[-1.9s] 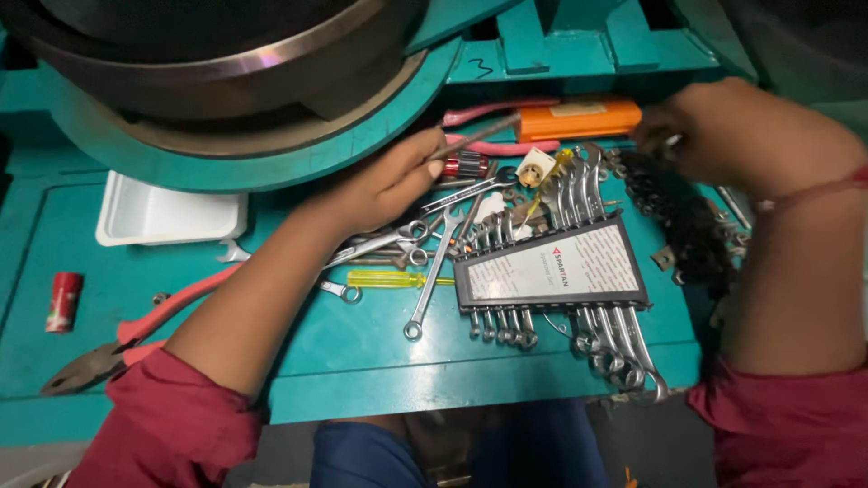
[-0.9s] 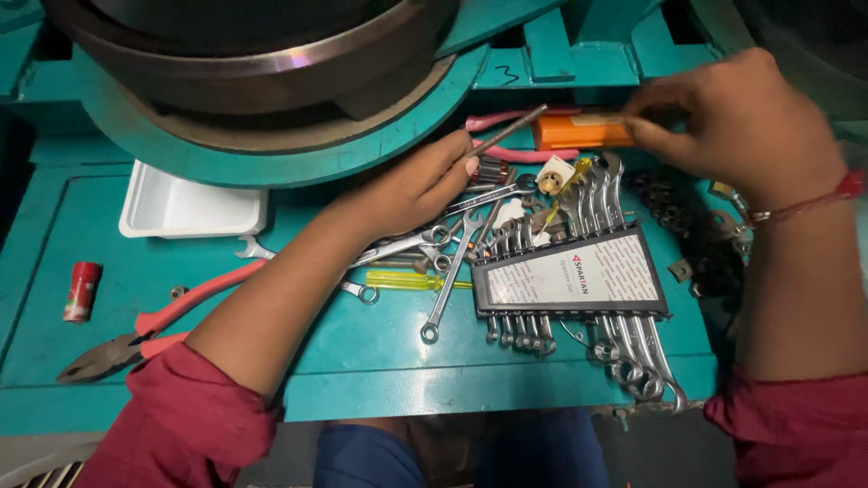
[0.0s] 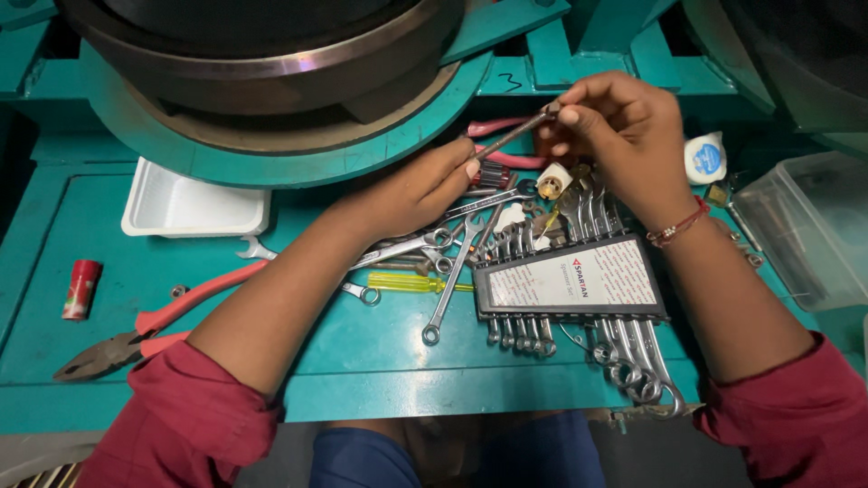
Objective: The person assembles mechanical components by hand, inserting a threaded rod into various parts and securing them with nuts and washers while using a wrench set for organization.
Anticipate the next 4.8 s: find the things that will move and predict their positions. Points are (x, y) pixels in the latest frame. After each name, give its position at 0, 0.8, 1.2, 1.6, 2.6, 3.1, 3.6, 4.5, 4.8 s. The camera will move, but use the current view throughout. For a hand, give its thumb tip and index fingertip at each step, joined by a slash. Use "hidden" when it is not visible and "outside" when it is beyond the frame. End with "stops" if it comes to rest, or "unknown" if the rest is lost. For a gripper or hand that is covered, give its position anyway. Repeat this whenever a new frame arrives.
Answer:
threaded metal rod: (510, 137) (505, 153) (506, 150) (506, 154) (503, 160) stops
small hex nut: (551, 111) (545, 131) (545, 131) (545, 140) (542, 149) (541, 149) (541, 154) (540, 151) (534, 151)
left hand: (478, 172)/(466, 182) (486, 178)/(469, 191) (481, 175)/(476, 184) (484, 177)/(475, 181) (482, 181)/(474, 189) (483, 181)/(474, 189) (484, 181)/(474, 187) (484, 183)/(490, 180) (486, 181)/(491, 179)
right hand: (568, 110)/(565, 104) (553, 139)/(538, 120) (549, 143)/(539, 125) (547, 142)/(539, 140) (596, 105)/(553, 147) (595, 98)/(564, 147) (588, 130)/(552, 142) (598, 106)/(548, 137) (572, 120)/(546, 162)

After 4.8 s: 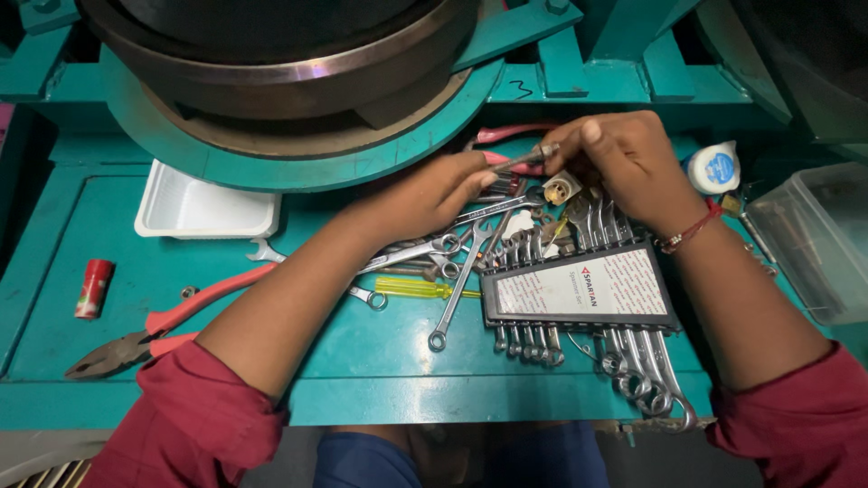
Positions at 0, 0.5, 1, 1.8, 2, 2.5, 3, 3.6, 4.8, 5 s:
threaded metal rod: (513, 163) (513, 166) (513, 164) (514, 169) (516, 167) (486, 196) (436, 197) (429, 202) (414, 256) (424, 267)
small hex nut: (544, 152) (543, 160) (541, 156) (540, 162) (540, 159) (497, 166) (431, 167) (428, 177) (406, 259) (412, 285)
long silver ring spanner: (403, 255) (403, 255) (403, 255) (403, 255) (403, 255) (403, 255) (403, 255) (387, 257) (327, 267) (327, 267)
left hand: (494, 181)/(500, 179) (495, 183)/(501, 178) (494, 183)/(497, 181) (495, 186)/(488, 186) (493, 182)/(487, 186) (468, 218)/(478, 200) (446, 244)/(456, 222) (434, 245)/(434, 212) (431, 209)/(435, 174) (439, 233)/(452, 206)
right hand: (584, 121)/(556, 163) (550, 155)/(544, 147) (552, 164)/(543, 135) (548, 150)/(539, 151) (543, 178)/(543, 152) (508, 181)/(512, 158) (436, 168)/(438, 150) (438, 186)/(419, 162) (419, 251)/(376, 174) (423, 273)/(382, 243)

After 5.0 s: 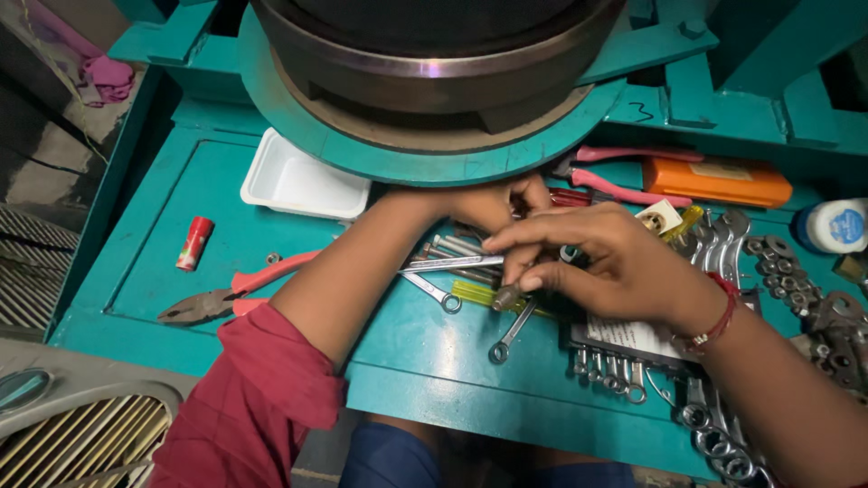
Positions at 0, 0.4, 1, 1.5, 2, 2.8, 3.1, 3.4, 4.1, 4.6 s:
threaded metal rod: (523, 279) (549, 215) (536, 259) (509, 330) (491, 289) (551, 205) (552, 209) (548, 238) (550, 230) (556, 184)
small hex nut: (509, 294) (548, 179) (538, 269) (493, 360) (477, 309) (558, 180) (559, 186) (558, 231) (560, 220) (559, 163)
long silver ring spanner: (454, 263) (454, 263) (454, 263) (454, 263) (454, 263) (455, 256) (453, 255) (444, 255) (445, 248) (456, 238)
left hand: (528, 248)/(544, 224) (536, 225)/(548, 188) (542, 224)/(563, 215) (535, 229)/(549, 225) (536, 226)/(550, 223) (528, 231)/(550, 223) (520, 247)/(545, 223) (518, 264)/(556, 229) (526, 237)/(529, 223) (545, 218)/(546, 221)
right hand: (520, 284)/(487, 248) (555, 201)/(531, 170) (540, 270)/(509, 230) (548, 345)/(492, 296) (515, 284)/(501, 282) (544, 240)/(520, 190) (546, 241)/(528, 204) (543, 259)/(531, 244) (549, 240)/(540, 220) (555, 193)/(547, 166)

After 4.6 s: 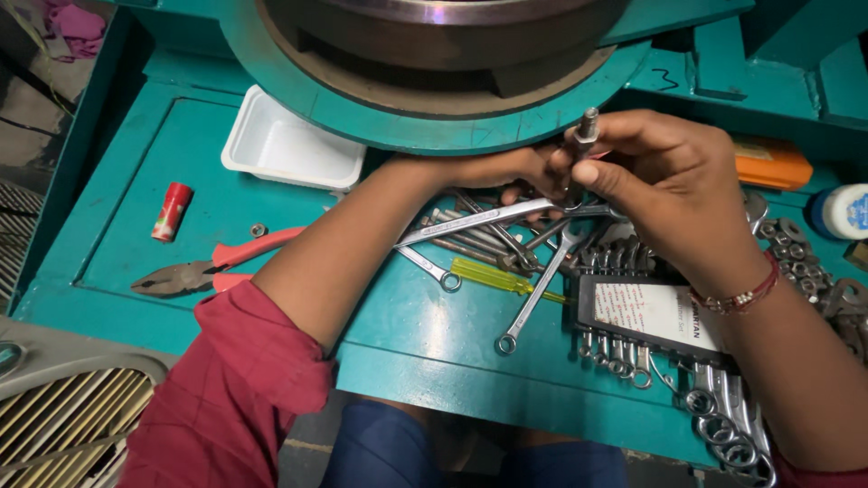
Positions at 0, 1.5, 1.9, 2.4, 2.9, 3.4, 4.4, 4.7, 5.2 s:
threaded metal rod: (580, 160) (557, 195) (553, 188) (553, 191) (553, 195) (553, 197) (558, 207) (558, 215) (565, 215)
small hex nut: (586, 137) (559, 184) (552, 176) (555, 180) (554, 184) (554, 186) (559, 202) (561, 212) (569, 211)
left hand: (562, 198)/(561, 200) (554, 181)/(538, 200) (561, 172)/(540, 188) (548, 183)/(530, 196) (554, 180)/(534, 197) (543, 175)/(530, 173) (548, 187)/(537, 194) (549, 178)/(533, 177) (556, 200)/(543, 211)
right hand: (579, 170)/(571, 139) (563, 214)/(545, 166) (563, 203)/(567, 145) (557, 206)/(554, 168) (560, 208)/(553, 167) (559, 208)/(547, 175) (550, 220)/(541, 184) (566, 225)/(560, 164) (563, 225)/(571, 154)

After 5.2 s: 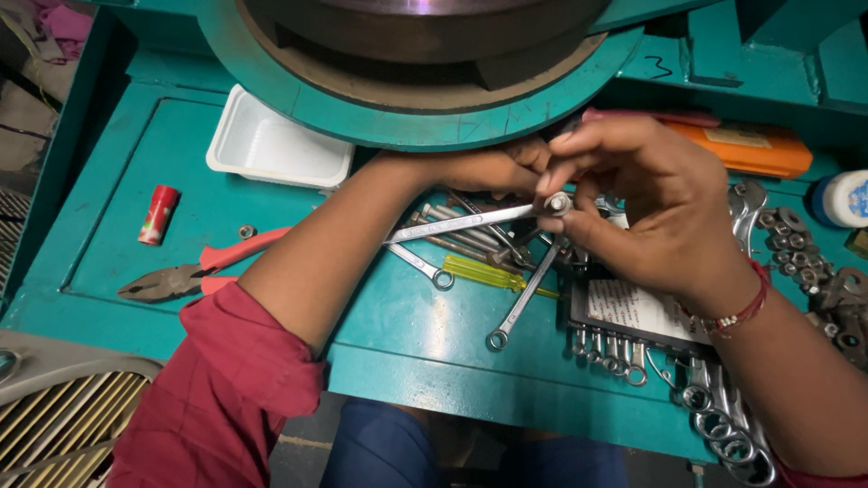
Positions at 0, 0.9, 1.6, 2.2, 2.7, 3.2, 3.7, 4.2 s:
threaded metal rod: (553, 207) (553, 205) (585, 246) (582, 232) (603, 249) (585, 239) (575, 245) (583, 230)
small hex nut: (557, 203) (553, 201) (589, 254) (581, 232) (607, 255) (585, 242) (577, 248) hidden
long silver ring spanner: (461, 222) (462, 226) (473, 238) (477, 233) (472, 239) (472, 227) stops
left hand: (547, 193)/(535, 204) (527, 190)/(527, 158) (557, 216)/(574, 207) (547, 223)/(570, 176) (559, 240)/(580, 224) (562, 206)/(571, 190) (555, 209)/(580, 158) (550, 206)/(556, 183)
right hand: (552, 218)/(558, 145) (522, 259)/(506, 175) (516, 269)/(512, 180) (560, 242)/(543, 191) (529, 295)/(520, 254) (591, 297)/(575, 240) (541, 265)/(528, 238) (569, 238)/(554, 224)

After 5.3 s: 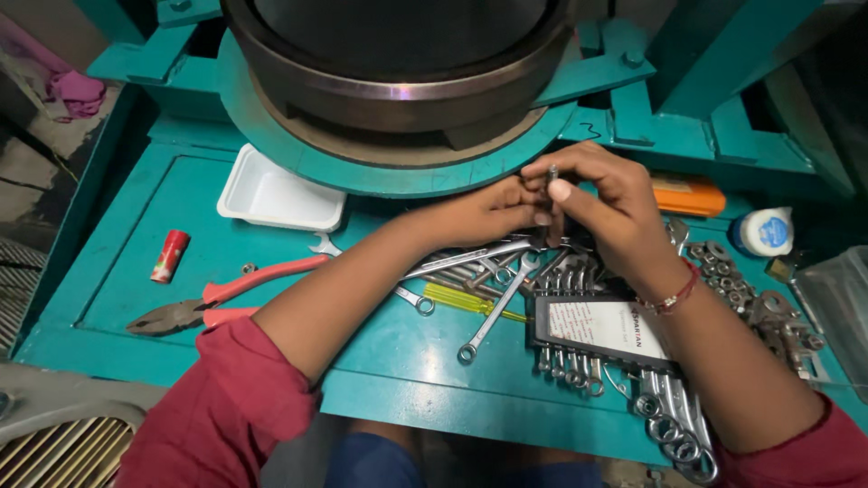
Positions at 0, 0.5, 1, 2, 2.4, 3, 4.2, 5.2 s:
threaded metal rod: (555, 209) (558, 203) (539, 187) stops
small hex nut: (555, 186) (559, 180) (539, 172) stops
left hand: (549, 219)/(558, 229) (552, 215)/(560, 219) (546, 204)/(554, 204) (540, 195)/(553, 210) (539, 196)/(548, 214) (538, 200)/(544, 219) (540, 199)/(548, 215) (544, 195)/(556, 202)
right hand: (553, 186)/(532, 175) (564, 181)/(537, 162) (526, 215)/(547, 132) (600, 136)/(566, 148) (598, 136)/(569, 147) (539, 183)/(558, 152) (540, 173)/(549, 156) (535, 176)/(542, 172)

